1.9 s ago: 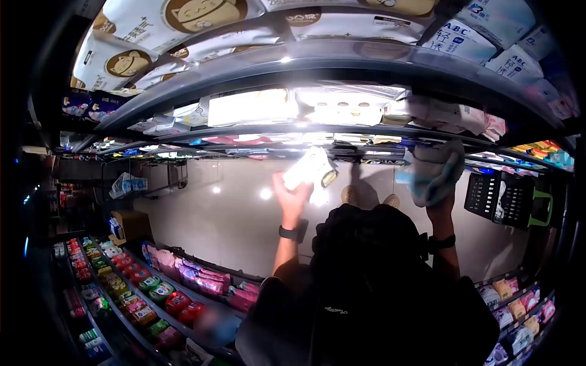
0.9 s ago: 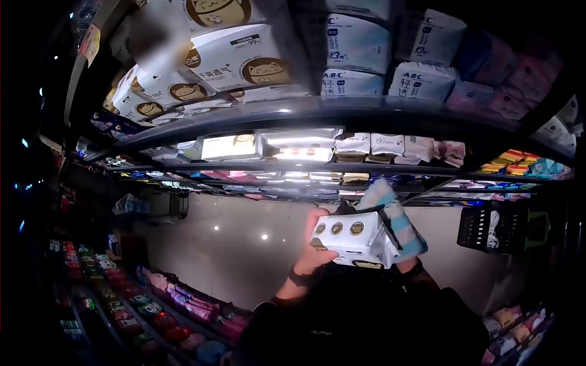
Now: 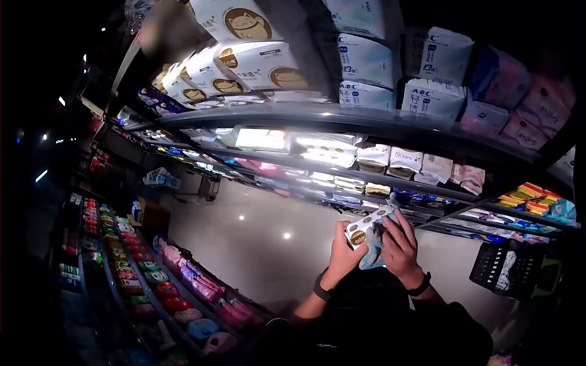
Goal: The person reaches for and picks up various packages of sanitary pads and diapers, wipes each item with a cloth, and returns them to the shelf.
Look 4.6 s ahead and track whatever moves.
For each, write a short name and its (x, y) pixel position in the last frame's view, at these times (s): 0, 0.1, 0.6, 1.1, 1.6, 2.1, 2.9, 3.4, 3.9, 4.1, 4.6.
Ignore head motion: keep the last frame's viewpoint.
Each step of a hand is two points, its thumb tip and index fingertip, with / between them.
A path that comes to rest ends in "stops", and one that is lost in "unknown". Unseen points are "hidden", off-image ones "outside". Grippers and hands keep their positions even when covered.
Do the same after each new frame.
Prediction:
blue and white striped cloth: (377, 242) (376, 240) (376, 239) (370, 212) (349, 214) (321, 216) (290, 205) (334, 214) (375, 246) (372, 248) (371, 249)
white and gold pad pack: (366, 229) (367, 229) (356, 226) (359, 229) (305, 209) (288, 210) (301, 199) (297, 192) (312, 179) (317, 179) (317, 176)
left hand: (367, 239)/(353, 226) (367, 239)/(356, 227) (361, 238)/(345, 224) (355, 245)/(346, 218) (301, 206)/(295, 186) (280, 220)/(291, 189) (299, 213)/(306, 205) (291, 200)/(298, 186) (307, 184)/(307, 176) (311, 181)/(311, 178) (315, 181)/(312, 177)
right hand: (385, 241)/(385, 231) (383, 244)/(381, 237) (390, 233)/(395, 217) (397, 231)/(391, 223) (340, 211)/(340, 202) (309, 217)/(314, 208) (293, 207)/(297, 195) (352, 215)/(350, 208) (389, 251)/(382, 239) (388, 252)/(382, 242) (390, 253)/(384, 246)

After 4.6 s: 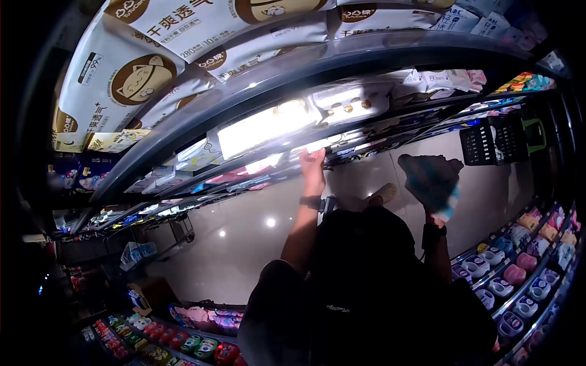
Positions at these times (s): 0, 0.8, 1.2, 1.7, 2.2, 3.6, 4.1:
blue and white striped cloth: (432, 182) (424, 172) (420, 176) (421, 179) (414, 182) (410, 182) (420, 172)
white and gold pad pack: hidden (268, 162) (268, 162) (270, 161) (291, 171) (361, 185) (298, 167)
left hand: (322, 150)/(310, 148) (312, 160)/(310, 163) (269, 161)/(277, 160) (275, 165)/(277, 162) (279, 185)/(282, 176) (335, 195)/(332, 167) (286, 176)/(290, 167)
right hand: (451, 176)/(443, 173) (445, 166)/(440, 169) (440, 158)/(439, 169) (433, 171)/(431, 175) (430, 176)/(428, 173) (397, 179)/(388, 168) (416, 188)/(419, 175)

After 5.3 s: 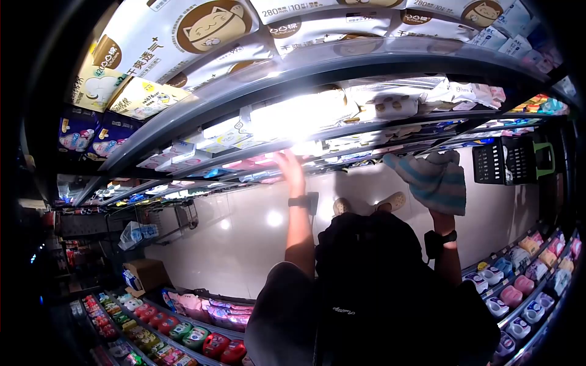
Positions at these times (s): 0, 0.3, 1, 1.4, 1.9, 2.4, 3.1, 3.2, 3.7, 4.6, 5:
blue and white striped cloth: (434, 180) (433, 180) (434, 184) (436, 185) (466, 169) (496, 174) (489, 169) (484, 169) (444, 181) (384, 182) (381, 185)
white and gold pad pack: (307, 150) (308, 147) (330, 148) stops
small pink pad pack: hidden (274, 159) (274, 159) (274, 159) (274, 159) (274, 159) (274, 159) (274, 159) (274, 159) (274, 159) (297, 198)
left hand: (286, 149)/(281, 145) (298, 151)/(287, 146) (304, 152)/(291, 152) (302, 156)/(293, 155) (367, 163)/(364, 161) (436, 122)/(433, 123) (428, 147)/(428, 148) (420, 157)/(420, 157) (340, 229)/(343, 228) (315, 206)/(314, 206) (321, 194)/(308, 194)
right hand: (429, 202)/(436, 187) (429, 202)/(436, 188) (425, 206)/(435, 190) (426, 208)/(435, 192) (463, 179)/(470, 165) (493, 191)/(497, 177) (495, 189)/(496, 174) (493, 188)/(493, 173) (441, 189)/(438, 172) (391, 191)/(390, 181) (386, 191)/(386, 184)

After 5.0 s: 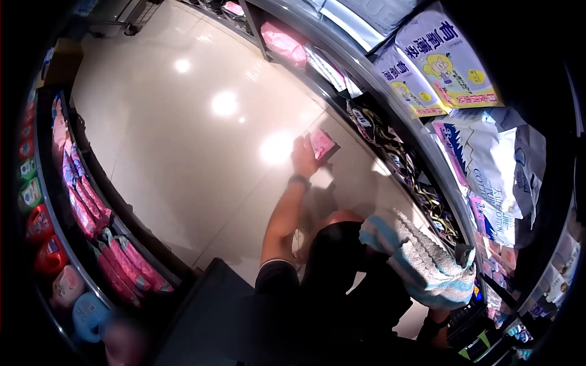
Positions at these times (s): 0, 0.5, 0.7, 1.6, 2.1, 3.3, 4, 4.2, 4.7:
blue and white striped cloth: (423, 265) (436, 312) outside hidden hidden hidden hidden hidden hidden
small pink pad pack: (321, 145) (304, 176) (286, 259) hidden hidden hidden hidden hidden hidden
left hand: (324, 156)/(307, 134) (305, 193)/(298, 173) (279, 321)/(258, 265) unknown
right hand: (424, 285)/(430, 271) (431, 326)/(439, 308) outside/(469, 357) unknown

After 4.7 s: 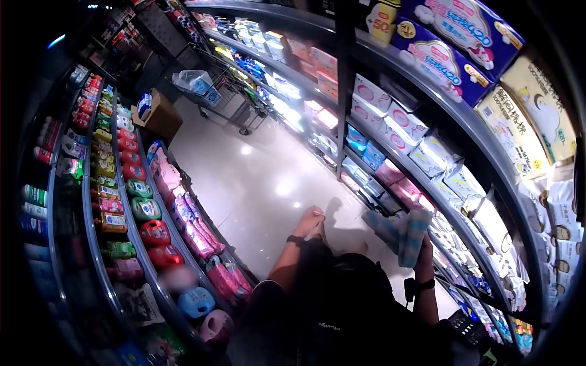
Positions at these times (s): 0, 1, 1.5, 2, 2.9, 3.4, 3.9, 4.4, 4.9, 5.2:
blue and white striped cloth: (403, 234) (289, 153) (275, 114) (286, 108) (281, 111) (217, 59) (227, 56) stops
white Pure Cotton pad pack: hidden (268, 78) (268, 78) (268, 76) (256, 76) (233, 77) (226, 70) (228, 64) (223, 68) (228, 65)
left hand: (323, 218)/(323, 213) (244, 144)/(241, 139) (257, 90)/(248, 83) (270, 73)/(255, 64) (247, 77)/(248, 66) (221, 73)/(232, 70) (208, 69)/(219, 56) (211, 65)/(220, 52) (204, 62)/(217, 56) (211, 61)/(216, 56)
right hand: (425, 229)/(413, 223) (307, 144)/(298, 141) (291, 103)/(288, 102) (283, 109)/(293, 108) (272, 125)/(282, 115) (215, 64)/(218, 55) (223, 58)/(227, 52) (225, 61)/(229, 54) (223, 57)/(227, 51) (227, 54)/(231, 48)

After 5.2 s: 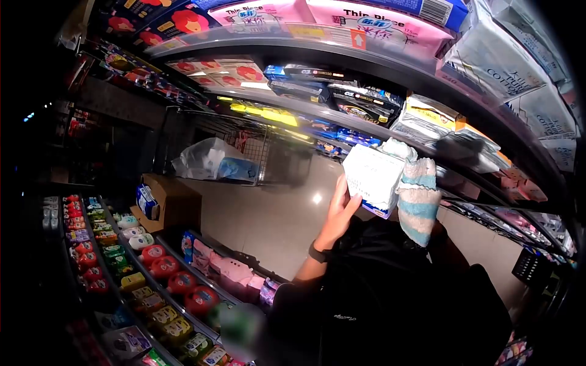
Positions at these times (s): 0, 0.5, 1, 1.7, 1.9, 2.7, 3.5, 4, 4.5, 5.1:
blue and white striped cloth: (417, 196) (382, 209) (381, 208) (419, 204) (443, 218) (448, 226) (448, 223) (438, 204) (404, 191) (352, 177)
white Pure Cotton pad pack: (373, 179) (345, 183) (348, 185) (367, 170) (385, 165) (391, 153) (390, 151) (393, 154) hidden hidden
left hand: (360, 196)/(347, 171) (348, 220)/(338, 171) (338, 207)/(337, 176) (360, 183)/(362, 163) (377, 172)/(376, 159) (393, 152)/(387, 133) (389, 145)/(384, 143) (377, 158)/(373, 156) (334, 192)/(332, 187) (278, 144)/(278, 141)
right hand: (403, 180)/(405, 164) (368, 194)/(370, 186) (362, 191)/(366, 181) (438, 207)/(438, 196) (455, 223)/(459, 214) (461, 225)/(464, 218) (461, 220)/(465, 213) (440, 221)/(444, 211) (405, 198)/(406, 184) (353, 192)/(359, 176)

